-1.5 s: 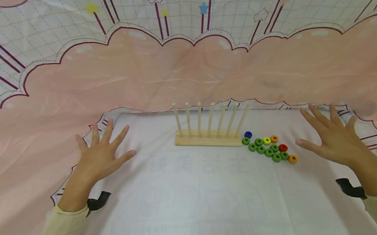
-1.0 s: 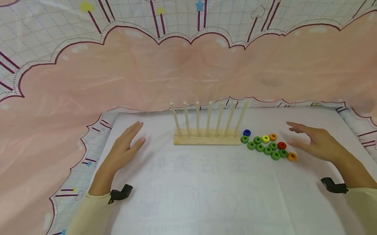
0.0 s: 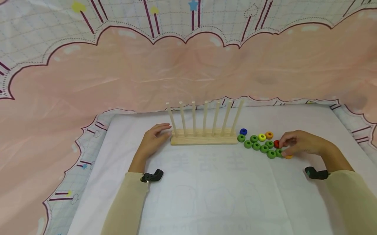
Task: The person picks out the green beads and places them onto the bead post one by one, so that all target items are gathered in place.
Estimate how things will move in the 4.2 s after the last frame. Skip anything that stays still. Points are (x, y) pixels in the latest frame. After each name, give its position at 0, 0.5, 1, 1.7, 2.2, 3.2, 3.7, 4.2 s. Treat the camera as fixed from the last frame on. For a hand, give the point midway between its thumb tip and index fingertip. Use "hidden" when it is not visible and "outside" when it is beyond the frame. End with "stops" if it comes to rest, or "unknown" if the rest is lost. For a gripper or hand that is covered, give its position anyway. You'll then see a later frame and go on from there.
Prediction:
green bead: (279, 153) (277, 147) (276, 145) (271, 131) (262, 116) (247, 99) (231, 96) (226, 101)
left hand: (168, 130) (171, 136) stops
right hand: (276, 151) (273, 147) (273, 145) (266, 131) (256, 117) (241, 99) (225, 98) (220, 102)

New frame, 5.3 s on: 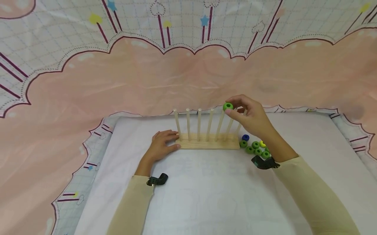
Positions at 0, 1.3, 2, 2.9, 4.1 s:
green bead: (228, 107) (224, 107) (224, 108) (224, 108) (216, 139)
right hand: (222, 106) (219, 108) (219, 109) (219, 110) (246, 114)

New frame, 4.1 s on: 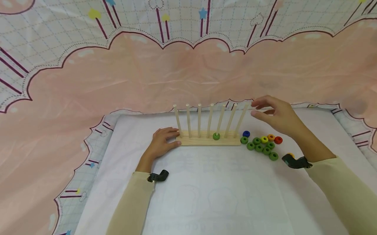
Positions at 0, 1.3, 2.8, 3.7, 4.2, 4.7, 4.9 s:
green bead: (273, 156) (274, 156) (273, 151) (259, 125) (254, 109) (241, 99) (236, 98)
right hand: (247, 109) (271, 156) (270, 150) (255, 127) (249, 109) (236, 99) (230, 98)

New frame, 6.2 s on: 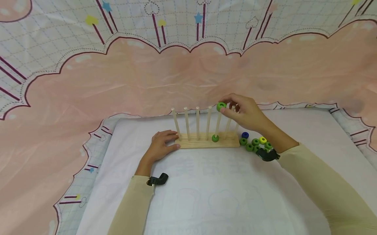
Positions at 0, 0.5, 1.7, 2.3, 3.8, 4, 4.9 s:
green bead: (221, 106) (221, 109) (215, 135) stops
right hand: (215, 107) (215, 110) (216, 109) (243, 107) (265, 146) stops

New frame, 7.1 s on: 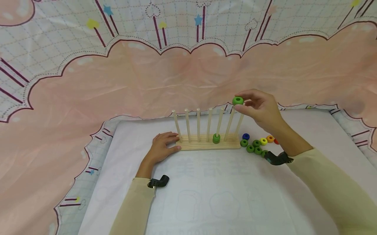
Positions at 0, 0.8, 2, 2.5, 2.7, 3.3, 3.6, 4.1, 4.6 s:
green bead: (238, 101) (226, 104) (223, 109) (223, 109) (223, 109) (223, 110) (221, 111) (217, 133) (217, 133)
right hand: (231, 102) (220, 105) (217, 111) (217, 111) (217, 112) (217, 111) (217, 111) (217, 110) (223, 107)

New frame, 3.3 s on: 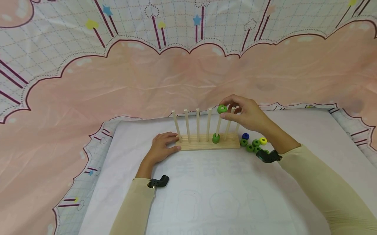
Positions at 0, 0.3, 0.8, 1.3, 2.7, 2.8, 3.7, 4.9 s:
green bead: (222, 110) (221, 112) (216, 133) stops
right hand: (217, 111) (216, 111) (217, 110) (222, 107) (257, 139) (258, 142) (260, 154) (259, 147)

